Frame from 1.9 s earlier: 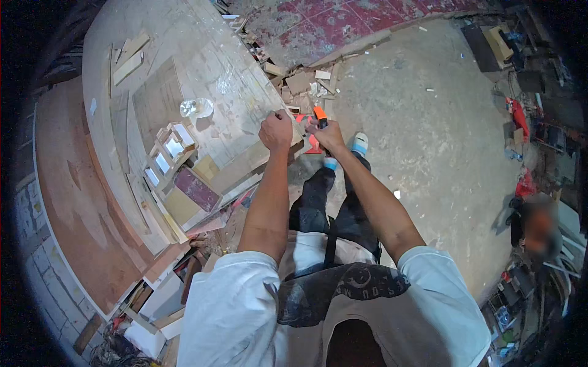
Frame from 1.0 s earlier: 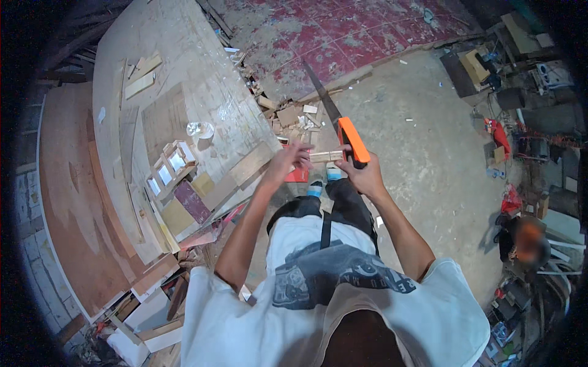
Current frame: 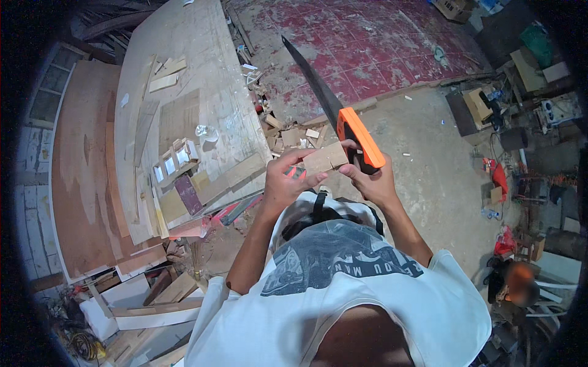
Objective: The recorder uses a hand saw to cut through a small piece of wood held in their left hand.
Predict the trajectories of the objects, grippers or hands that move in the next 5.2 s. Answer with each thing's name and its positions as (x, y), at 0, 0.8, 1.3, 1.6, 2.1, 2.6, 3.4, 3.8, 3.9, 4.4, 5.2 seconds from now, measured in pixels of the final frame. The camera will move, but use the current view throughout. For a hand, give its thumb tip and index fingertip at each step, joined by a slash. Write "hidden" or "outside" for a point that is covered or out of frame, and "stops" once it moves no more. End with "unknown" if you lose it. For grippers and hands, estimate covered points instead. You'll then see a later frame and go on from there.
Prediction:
hand saw with orange and black handle: (340, 117) (339, 123) (335, 123) (338, 123) (344, 127) (342, 130) (335, 128) (328, 129) (327, 129) (320, 133) (292, 153)
small notched wood block: (325, 159) (321, 158) (325, 154) (327, 154) (330, 156) (327, 159) (319, 157) (315, 159) (314, 158) (307, 158) (282, 183)
left hand: (325, 177)/(314, 152) (310, 153)/(315, 165) (326, 173)/(316, 150) (328, 176)/(317, 147) (330, 173)/(320, 147) (329, 179)/(320, 150) (321, 173)/(313, 144) (315, 173)/(307, 147) (314, 174)/(306, 147) (306, 174)/(299, 148) (282, 198)/(280, 178)
right hand: (337, 169)/(342, 148) (333, 152)/(339, 161) (338, 159)/(341, 149) (340, 164)/(342, 146) (343, 164)/(346, 148) (339, 168)/(344, 150) (333, 170)/(337, 148) (327, 171)/(332, 150) (326, 170)/(331, 151) (319, 168)/(325, 156) (292, 190)/(299, 175)

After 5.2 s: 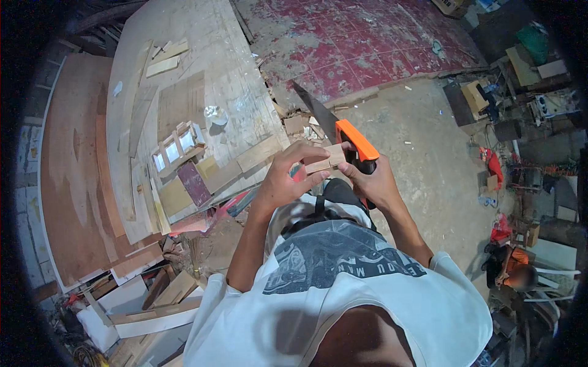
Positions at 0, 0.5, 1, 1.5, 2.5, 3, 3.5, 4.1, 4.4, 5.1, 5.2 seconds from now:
hand saw with orange and black handle: (336, 128) (323, 137) (318, 142) (315, 144) (321, 135) (312, 134) (303, 133) (306, 131) (332, 133) (309, 143) (308, 142)
small notched wood block: (325, 159) (310, 168) (307, 172) (306, 175) (308, 169) (304, 194) (294, 181) (295, 166) (316, 151) (292, 156) (292, 156)
left hand: (325, 175)/(324, 153) (309, 184)/(308, 169) (307, 183)/(304, 167) (294, 162)/(308, 173) (305, 173)/(309, 159) (308, 216)/(300, 175) (298, 200)/(290, 160) (293, 184)/(282, 148) (261, 164)/(250, 145) (265, 166)/(258, 149) (265, 166)/(259, 151)
right hand: (338, 166)/(341, 151) (323, 176)/(329, 163) (320, 174)/(326, 167) (319, 176)/(323, 172) (324, 170)/(329, 175) (326, 196)/(338, 190) (312, 182)/(322, 183) (316, 162)/(320, 163) (329, 151)/(330, 155) (301, 153)/(307, 158) (300, 152)/(307, 158)

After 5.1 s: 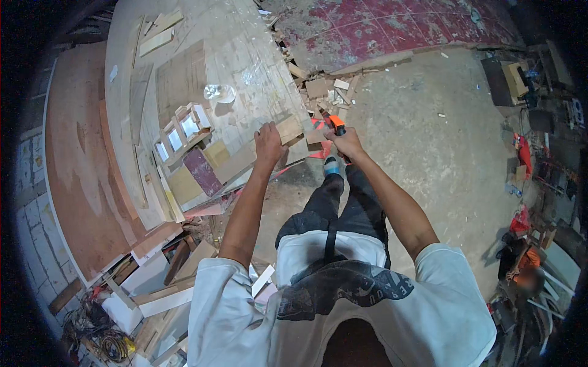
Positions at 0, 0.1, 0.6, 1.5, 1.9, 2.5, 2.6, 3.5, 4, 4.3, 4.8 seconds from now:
short pale wooden plank: (284, 131) (284, 132) (291, 140) (297, 139) (291, 140) (277, 143) stops
left hand: (283, 145)/(274, 126) (282, 145)/(275, 129) (287, 153)/(283, 136) (297, 152)/(290, 130) (309, 151)/(295, 126) (305, 112)/(302, 120) (303, 110)/(301, 121) (282, 116)/(279, 116) (232, 167)/(221, 168) (233, 166)/(222, 167) (271, 129)/(267, 123)
right hand: (325, 132)/(332, 137) (324, 131)/(332, 137) (325, 130)/(332, 136) (322, 127)/(328, 132) (311, 136)/(321, 134) stops

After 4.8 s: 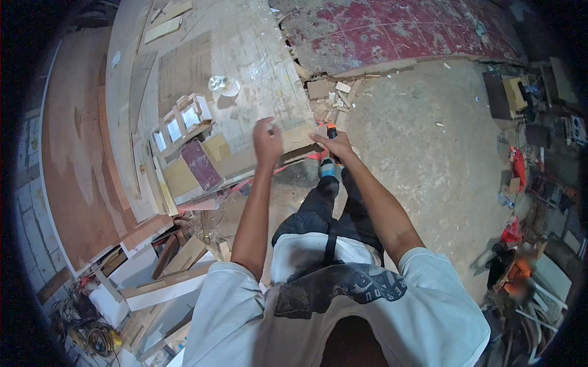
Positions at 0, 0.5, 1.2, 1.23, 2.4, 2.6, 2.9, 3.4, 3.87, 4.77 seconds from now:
hand saw with orange and black handle: (331, 127) (341, 128) (339, 163) (338, 164) (327, 153) (332, 160) (329, 159) (331, 142) (328, 143) (329, 149)
left hand: (276, 124)/(272, 118) (304, 112)/(303, 122) stops
right hand: (313, 137)/(326, 140) (324, 139)/(334, 140) (342, 209)/(345, 206) (341, 210)/(344, 207) (328, 197)/(331, 191) (331, 205)/(334, 198) (327, 202)/(331, 196) (328, 186)/(331, 179) (328, 183)/(331, 181) (327, 189)/(329, 181)

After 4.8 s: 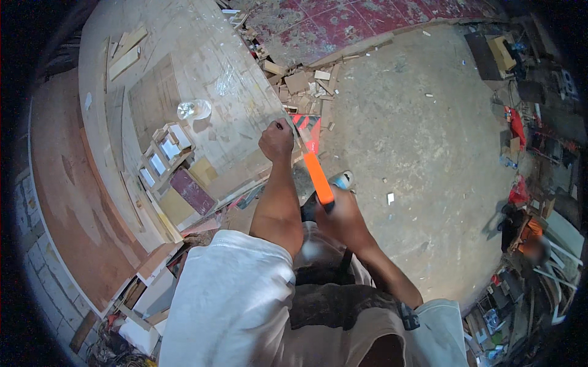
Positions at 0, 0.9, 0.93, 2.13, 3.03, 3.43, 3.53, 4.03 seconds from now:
hand saw with orange and black handle: (311, 160) (308, 150) (309, 154) (307, 145) (307, 148) (308, 155) (304, 137) (305, 135)
right hand: (316, 202)/(317, 193) (314, 187)/(317, 185) (315, 192)/(319, 191) (313, 184)/(316, 182) (312, 188)/(316, 185) (313, 195)/(317, 193) (309, 179)/(313, 178) (308, 175)/(311, 174)

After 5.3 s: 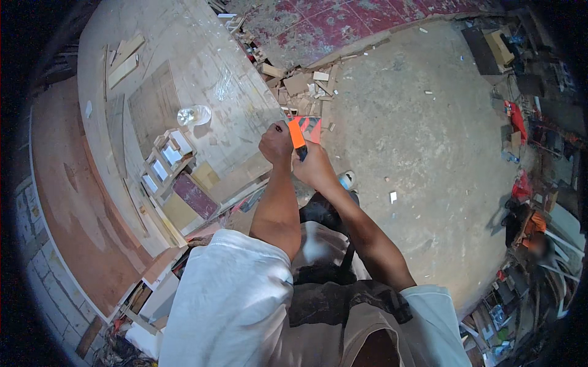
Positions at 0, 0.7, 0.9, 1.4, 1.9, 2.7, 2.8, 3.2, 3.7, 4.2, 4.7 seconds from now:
hand saw with orange and black handle: (294, 128) (299, 154) (296, 141) (300, 158) (326, 174) (313, 123) stops
right hand: (298, 158)/(298, 153) (304, 189)/(307, 185) (301, 179)/(304, 175) (305, 201)/(307, 192) (328, 222)/(338, 226) (301, 144)/(308, 140) (300, 143)/(307, 140) (301, 140)/(305, 137) stops

